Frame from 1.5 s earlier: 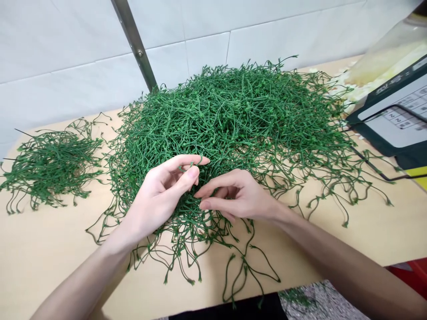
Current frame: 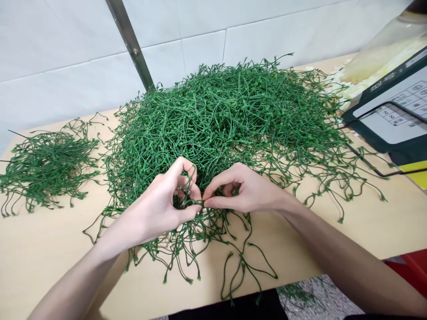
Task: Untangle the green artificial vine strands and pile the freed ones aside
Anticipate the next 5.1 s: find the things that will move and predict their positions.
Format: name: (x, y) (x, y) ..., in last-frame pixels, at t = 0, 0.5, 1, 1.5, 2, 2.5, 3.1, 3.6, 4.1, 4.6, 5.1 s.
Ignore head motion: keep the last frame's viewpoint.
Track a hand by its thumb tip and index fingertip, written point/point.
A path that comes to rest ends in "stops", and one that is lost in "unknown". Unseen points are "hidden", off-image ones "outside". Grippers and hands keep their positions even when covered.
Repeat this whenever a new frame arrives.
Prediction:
green artificial vine sprig: (195, 200) (195, 199) (198, 190) (194, 203) (195, 205) (194, 204) (196, 208) (196, 206) (194, 209) (191, 207) (192, 205)
left hand: (200, 206)/(193, 185) (199, 205)/(195, 186) (204, 202)/(199, 185) (201, 207)/(198, 211) (201, 207)/(187, 202) (200, 207)/(193, 202) (202, 220)/(196, 207) (196, 209)/(194, 213) (192, 207)/(187, 218) (196, 207)/(183, 218) (196, 206)/(180, 218)
right hand: (205, 210)/(204, 206) (205, 207)/(202, 201) (206, 194)/(205, 192) (239, 132)/(244, 118) (206, 217)/(207, 210) (205, 202)/(206, 207) (199, 241)/(220, 210) (193, 227)/(223, 201) (193, 232)/(226, 199) (195, 231)/(227, 195) (195, 186)/(225, 197)

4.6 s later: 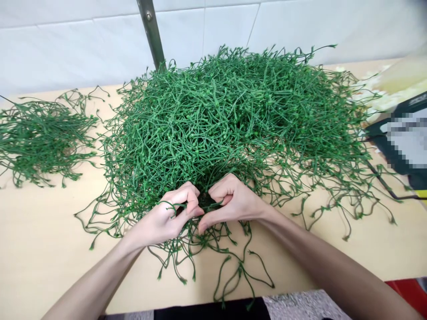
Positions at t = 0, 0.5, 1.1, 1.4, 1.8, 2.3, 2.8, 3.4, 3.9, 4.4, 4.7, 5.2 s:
green artificial vine sprig: (195, 206) (195, 204) (196, 201) (185, 201) (183, 197) (180, 198) (183, 199) (184, 197) (183, 195) (176, 189) (175, 187) (176, 195)
left hand: (199, 207)/(185, 217) (200, 206)/(182, 217) (201, 205)/(180, 215) (190, 202)/(168, 210) (190, 199)/(170, 205) (190, 198)/(169, 204) (187, 197)/(166, 207) (189, 195)/(169, 204) (186, 191)/(167, 203) (180, 185)/(161, 200) (178, 184)/(159, 199) (180, 195)/(161, 208)
right hand: (198, 234)/(234, 198) (203, 185)/(232, 200) (202, 188)/(232, 199) (219, 164)/(247, 186) (208, 173)/(216, 192) (219, 169)/(217, 169) (195, 207)/(191, 203) (198, 194)/(197, 205) (189, 192)/(195, 203) (181, 193)/(187, 198) (174, 209)/(195, 190) (169, 213)/(208, 189)

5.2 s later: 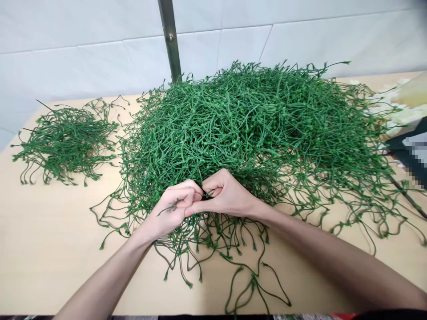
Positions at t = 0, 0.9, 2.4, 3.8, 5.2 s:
green artificial vine sprig: (192, 199) (185, 195) (196, 222) (195, 203) (196, 214)
left hand: (195, 200)/(178, 211) (191, 189)/(171, 203) (205, 231)/(194, 230) (210, 221)/(201, 206) (216, 221)/(198, 231)
right hand: (185, 216)/(224, 195) (214, 163)/(212, 163) (215, 220)/(213, 230) (193, 241)/(217, 214) (187, 265)/(224, 217)

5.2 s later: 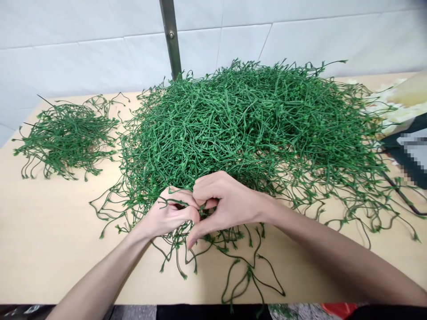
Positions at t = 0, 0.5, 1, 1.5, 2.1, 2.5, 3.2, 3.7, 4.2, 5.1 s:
green artificial vine sprig: (194, 206) (194, 202) (195, 200) (194, 203) (196, 201) (202, 201) (203, 207) (202, 202) (198, 213) (199, 205)
left hand: (213, 213)/(196, 222) (199, 208)/(197, 221) (210, 204)/(197, 218) (192, 190)/(193, 212) (209, 210)/(190, 214) (206, 197)/(200, 209) (213, 215)/(208, 218) (207, 206)/(208, 216) (210, 216)/(199, 219) (201, 208)/(179, 216)
right hand: (185, 252)/(220, 209) (179, 258)/(220, 208) (176, 244)/(223, 209) (219, 143)/(226, 174) (212, 196)/(204, 205) (218, 202)/(219, 211) (219, 205)/(212, 209) (238, 185)/(224, 183) (220, 194)/(204, 198) (235, 198)/(229, 204)

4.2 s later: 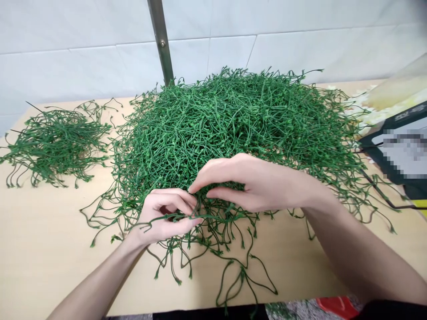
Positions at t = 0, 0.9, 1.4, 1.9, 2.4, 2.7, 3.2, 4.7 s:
green artificial vine sprig: (191, 216) (191, 208) (185, 197) (185, 205) (191, 204) (191, 201) (191, 203) (192, 204)
left hand: (202, 218)/(191, 222) (194, 211)/(172, 220) (189, 204)/(169, 210) (192, 211)/(177, 209) (196, 214)/(184, 210) (197, 209)/(185, 206) (197, 213)/(180, 207) (204, 210)/(195, 212)
right hand: (211, 196)/(195, 201) (225, 200)/(220, 205) (220, 201)/(211, 203) (206, 181)/(201, 179) (200, 205)/(199, 206) (203, 200)/(199, 201) (204, 197)/(194, 201) (211, 211)/(209, 211)

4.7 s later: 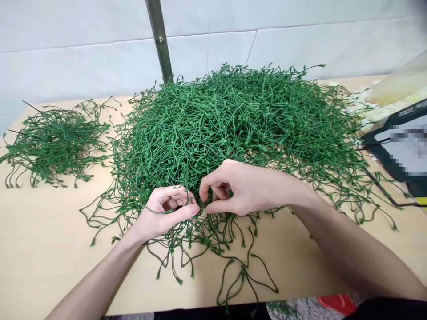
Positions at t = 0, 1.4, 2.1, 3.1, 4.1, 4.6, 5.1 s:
green artificial vine sprig: (191, 204) (184, 207) (175, 190) (183, 205) (186, 212) (186, 211) (186, 209)
left hand: (203, 209)/(195, 212) (194, 215)/(182, 237) (172, 183)/(173, 209) (186, 206)/(183, 223) (195, 214)/(185, 236) (202, 223)/(187, 226) (197, 212)/(184, 219)
right hand: (211, 211)/(209, 210) (181, 244)/(220, 199) (191, 162)/(228, 176) (200, 214)/(191, 213) (198, 231)/(196, 216) (203, 217)/(209, 222) (199, 223)/(205, 223)

